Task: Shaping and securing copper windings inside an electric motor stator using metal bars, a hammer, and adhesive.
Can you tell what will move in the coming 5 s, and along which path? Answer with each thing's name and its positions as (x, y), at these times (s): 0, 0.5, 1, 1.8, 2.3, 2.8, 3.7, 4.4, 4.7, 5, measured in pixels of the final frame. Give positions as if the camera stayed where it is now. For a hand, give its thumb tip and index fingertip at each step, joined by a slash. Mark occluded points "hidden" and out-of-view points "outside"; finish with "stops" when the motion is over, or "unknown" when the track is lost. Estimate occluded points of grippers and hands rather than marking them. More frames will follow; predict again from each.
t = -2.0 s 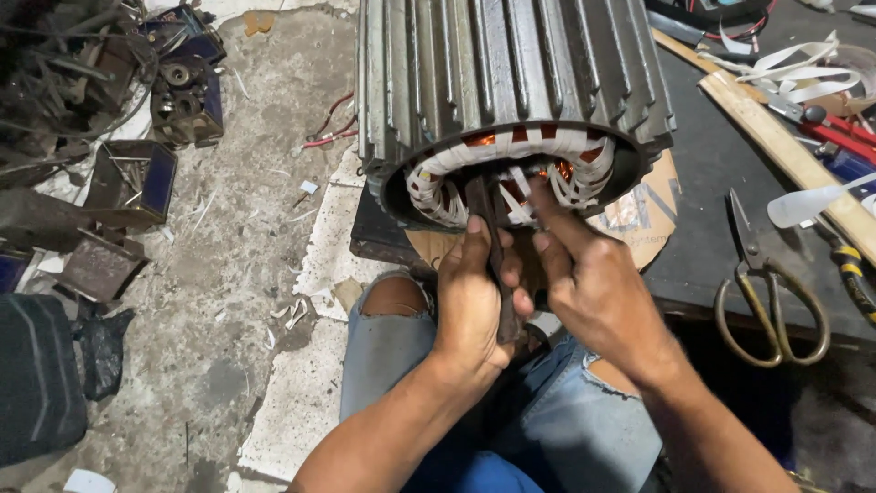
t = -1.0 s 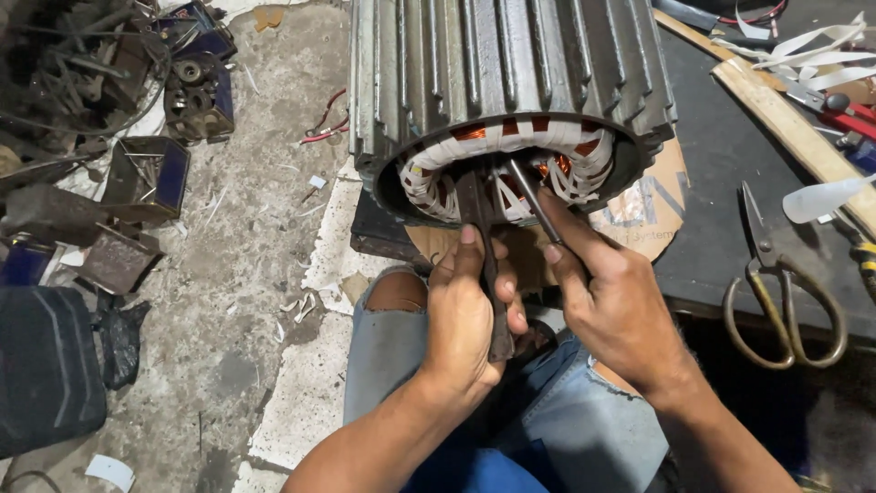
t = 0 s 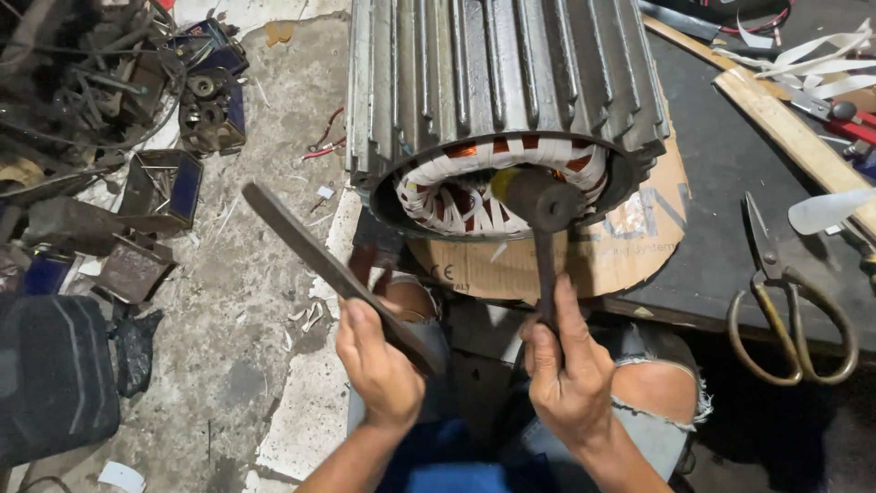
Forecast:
flat dark metal bar: (339, 278) (342, 217) (333, 235) (482, 300) (489, 276) (503, 273) (492, 272) (462, 382) (395, 368) (347, 376)
small hammer with yellow tip: (546, 281) (581, 318) (498, 284) (558, 296) (514, 214) (551, 226) (548, 226) (464, 394) (444, 412) (389, 409)
left hand: (361, 305)/(369, 272) (342, 249)/(385, 234) (338, 257)/(383, 263) (471, 304)/(512, 318) (466, 258)/(502, 264) (477, 256)/(516, 264) (470, 259)/(508, 269) (491, 396)/(483, 376) (439, 387)/(430, 380) (375, 385)/(379, 383)
right hand: (539, 330)/(562, 279) (538, 341)/(577, 309) (501, 326)/(518, 275) (555, 351)/(572, 296) (541, 269)/(534, 208) (558, 268)/(554, 208) (549, 268)/(546, 200) (497, 432)/(496, 402) (718, 359)/(741, 333) (815, 252)/outside

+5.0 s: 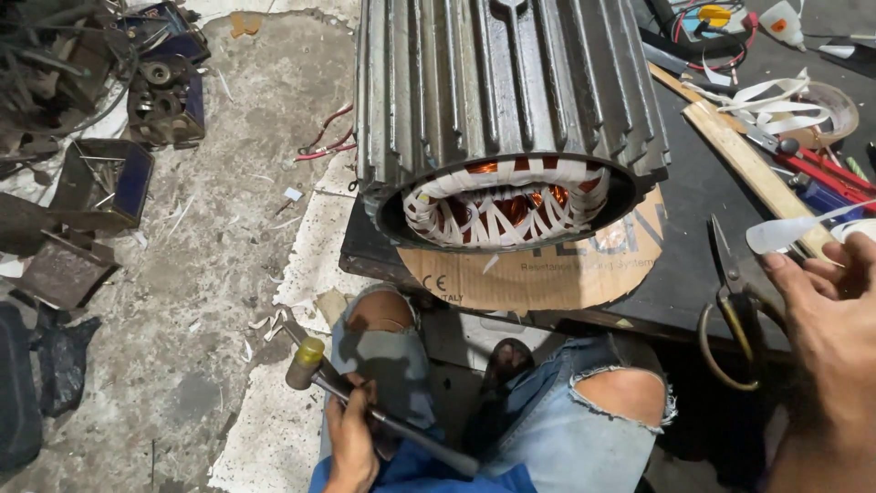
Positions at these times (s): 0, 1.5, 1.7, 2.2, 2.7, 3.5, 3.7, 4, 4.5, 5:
flat dark metal bar: (335, 382) (350, 374) (343, 375) (380, 301) (390, 288) (397, 283) (399, 282) (399, 283) (402, 278) (405, 276)
small hammer with yellow tip: (379, 415) (390, 410) (387, 411) (447, 344) (458, 337) (463, 335) stops
small white glue bottle: (782, 234) (589, 260) (580, 255) (577, 255) (576, 251) stops
left hand: (365, 391)/(369, 388) (378, 385)/(380, 382) (385, 390)/(380, 389) (443, 331)/(438, 309) (456, 321)/(451, 296) (462, 318)/(459, 294) (464, 318)/(455, 290) (464, 316)/(456, 293) stops
right hand: (780, 261)/(851, 242) (632, 261)/(592, 260) (619, 258)/(586, 257) (617, 249)/(584, 248) (619, 248)/(582, 244) (622, 250)/(580, 245) (615, 251)/(579, 246) (611, 253)/(577, 244) (615, 246)/(582, 239) (606, 249)/(573, 243)

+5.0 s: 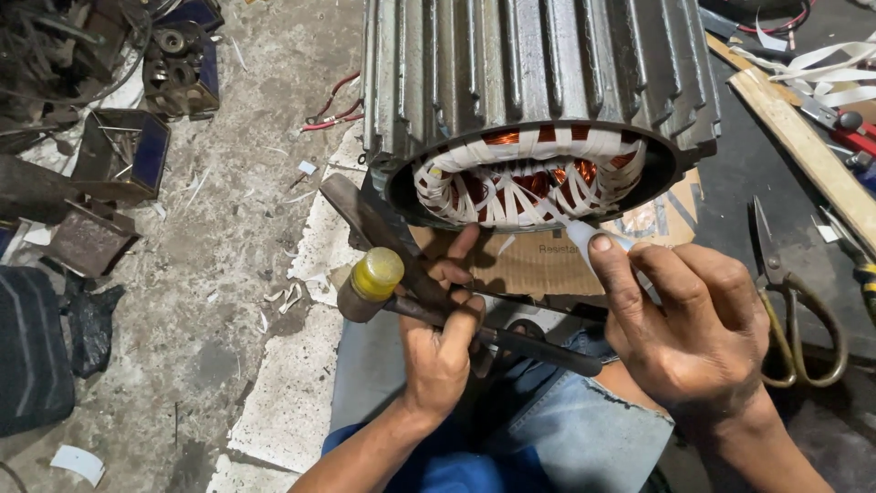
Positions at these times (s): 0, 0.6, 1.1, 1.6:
right hand: (633, 245)/(596, 239) (633, 248)/(597, 241) (627, 254)/(590, 247) (612, 262)/(586, 248)

